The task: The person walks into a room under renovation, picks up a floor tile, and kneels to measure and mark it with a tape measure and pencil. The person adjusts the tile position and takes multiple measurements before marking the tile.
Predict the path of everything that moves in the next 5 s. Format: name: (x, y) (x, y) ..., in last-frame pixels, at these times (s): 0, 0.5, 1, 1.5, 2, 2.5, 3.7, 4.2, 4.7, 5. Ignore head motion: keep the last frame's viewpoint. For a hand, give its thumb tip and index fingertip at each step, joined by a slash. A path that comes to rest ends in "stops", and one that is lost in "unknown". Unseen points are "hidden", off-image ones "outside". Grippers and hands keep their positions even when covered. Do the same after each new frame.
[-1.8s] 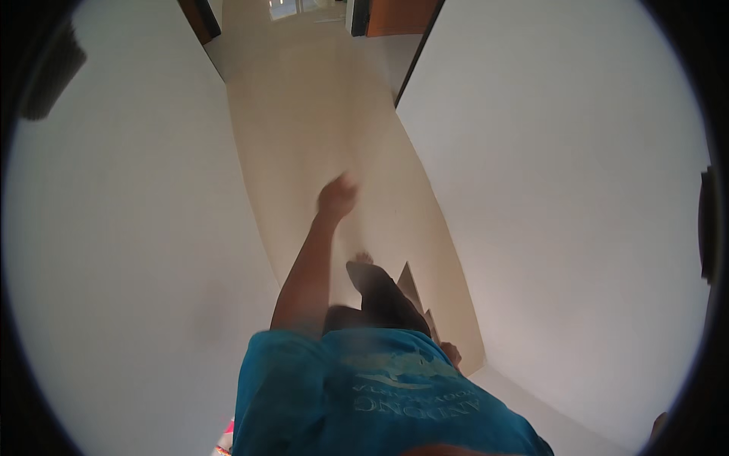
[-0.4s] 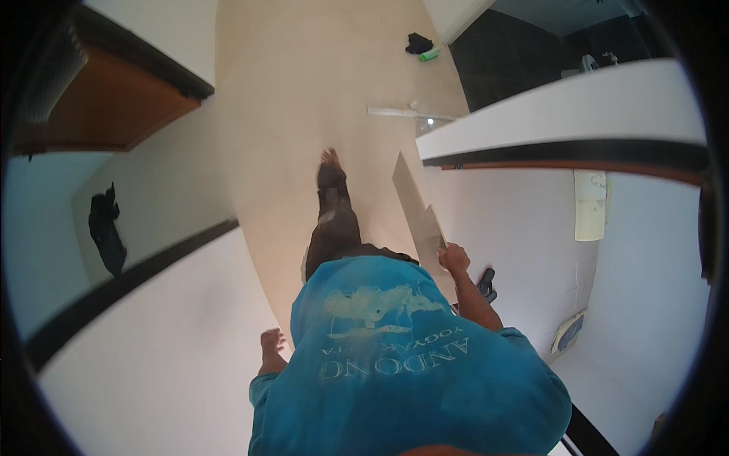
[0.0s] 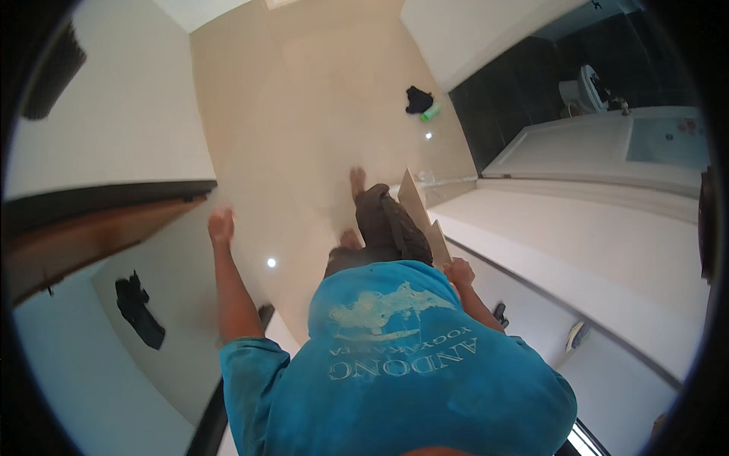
notched beige tile: (421, 222) (403, 99) (383, 1) outside outside outside outside hidden (79, 33) (78, 48)
left hand: (228, 204)/(226, 209) (253, 136)/(254, 145) outside/(244, 9) outside outside outside (134, 2)/(136, 4) (112, 14)/(115, 14) (86, 31)/(88, 33) (98, 27)/(100, 27)
right hand: (445, 265)/(449, 266) (423, 104)/(435, 109) outside outside outside outside outside unknown

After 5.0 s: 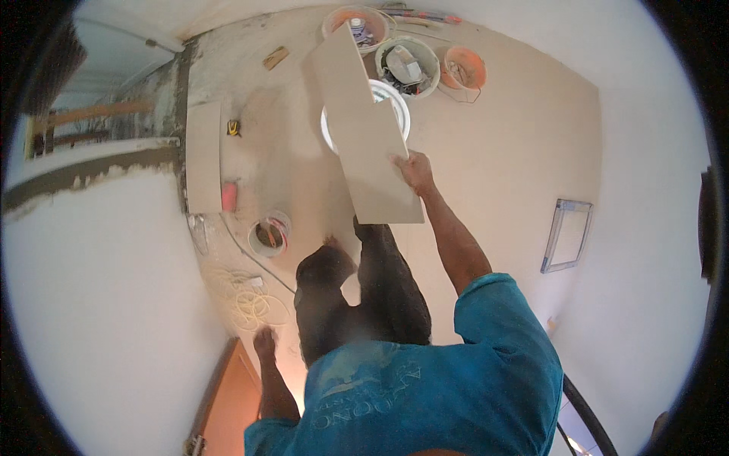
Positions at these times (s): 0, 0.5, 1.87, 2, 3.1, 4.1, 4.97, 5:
notched beige tile: (367, 131) (407, 93) (358, 112) (355, 113) (259, 73) stops
small white bucket with red rim: (269, 235) (269, 235) (269, 235) (269, 235) (281, 238) (319, 280) (289, 274) (288, 274)
left hand: (270, 325)/(270, 327) (294, 272)/(296, 276) (289, 280)/(292, 288) (293, 275)/(299, 282) (285, 262)/(288, 260) (317, 296)/(323, 299) (213, 209)/(221, 207) (211, 204)/(218, 203)
right hand: (393, 157)/(394, 157) (447, 145)/(447, 145) (401, 136)/(410, 143) (408, 136)/(417, 138) (374, 257)/(386, 228) (316, 232)/(318, 205) (252, 100)/(259, 94) (251, 92)/(257, 84)

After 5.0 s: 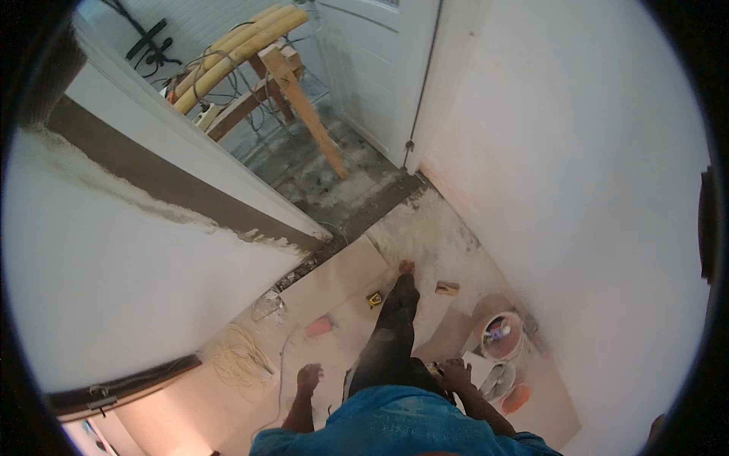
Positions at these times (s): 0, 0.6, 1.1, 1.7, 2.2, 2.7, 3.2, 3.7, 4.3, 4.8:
left hand: (317, 366)/(320, 367) (360, 255)/(361, 255) (395, 353)/(408, 351) (428, 323)/(430, 318) (411, 288)/(412, 285) (443, 293)/(444, 292) (412, 321)/(411, 320) (428, 302)/(435, 297) (451, 241)/(449, 246) (476, 260)/(481, 259)
right hand: (434, 376)/(440, 367) (464, 245)/(464, 243) (410, 179)/(412, 178) (231, 131)/(233, 134) (170, 121)/(168, 116) (163, 127)/(161, 123) (169, 122)/(174, 119) (224, 105)/(226, 110) (404, 196)/(403, 183) (433, 209)/(434, 197)

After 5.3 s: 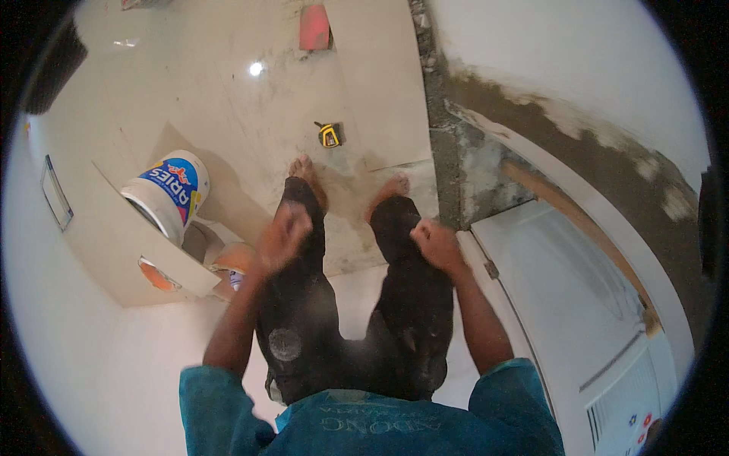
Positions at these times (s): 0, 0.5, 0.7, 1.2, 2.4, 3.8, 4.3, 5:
red sponge: (314, 27) (314, 27) (315, 23) (232, 53) (229, 61) stops
rectangular beige tile: (382, 74) (382, 74) (382, 74) (382, 74) (386, 77) (342, 82) (334, 75) (322, 79)
yellow and black tape measure: (329, 136) (329, 136) (329, 136) (329, 136) (329, 136) (329, 136) (287, 134) (232, 134)
left hand: (305, 224)/(300, 218) (325, 48)/(294, 23) (323, 41)/(295, 20) (250, 55)/(215, 53) (347, 66)/(348, 67) (298, 106)/(293, 93) (342, 152)/(339, 127) (262, 127)/(250, 113)
right hand: (413, 233)/(419, 234) (415, 137)/(417, 131) (430, 128)/(433, 121) (433, 140)/(445, 133) (430, 128)/(434, 129) (392, 92)/(397, 104) (385, 80)/(389, 95) (366, 93)/(373, 103)

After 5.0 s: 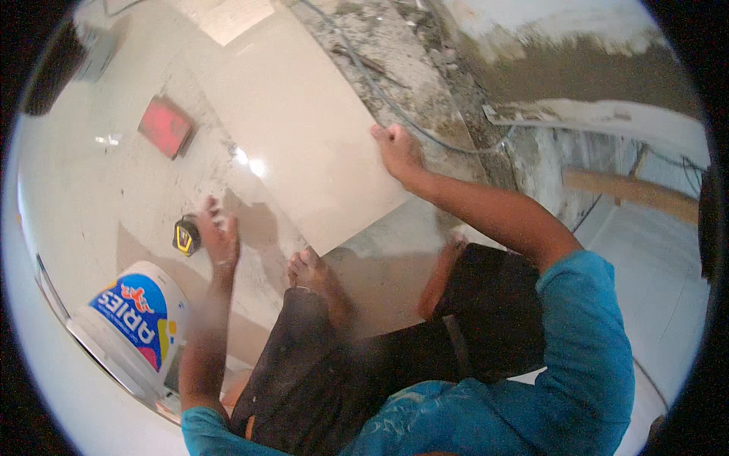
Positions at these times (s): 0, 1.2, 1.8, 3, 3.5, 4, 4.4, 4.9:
rectangular beige tile: (302, 125) (315, 119) (314, 127) stops
left hand: (231, 216)/(210, 198) (250, 170)/(256, 173) (244, 174)/(246, 169) stops
right hand: (371, 128)/(385, 143) (370, 138)/(369, 129) (519, 143)/(523, 143) (491, 135)/(480, 123) (492, 140)/(481, 127) (485, 131)/(477, 115) (487, 132)/(483, 120) (501, 145)/(493, 129)

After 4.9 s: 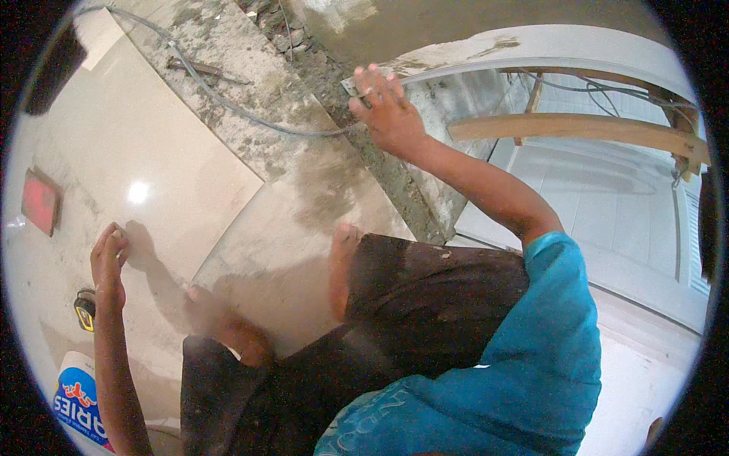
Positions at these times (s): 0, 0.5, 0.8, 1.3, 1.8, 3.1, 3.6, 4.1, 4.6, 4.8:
left hand: (114, 233)/(115, 226) (110, 232)/(112, 224) (110, 235)/(112, 225) (103, 235)/(104, 226) (98, 236)/(100, 224) (247, 106)/(253, 78) (208, 53)/(202, 47) (243, 16)/(233, 24) outside (263, 12)/outside
right hand: (370, 119)/(358, 103) (401, 82)/(390, 50) (398, 92)/(380, 58) (384, 94)/(354, 74) (375, 122)/(348, 106) (376, 101)/(388, 98) (355, 146)/(360, 126) (345, 167)/(340, 151) (329, 173)/(323, 160) (335, 190)/(327, 179)

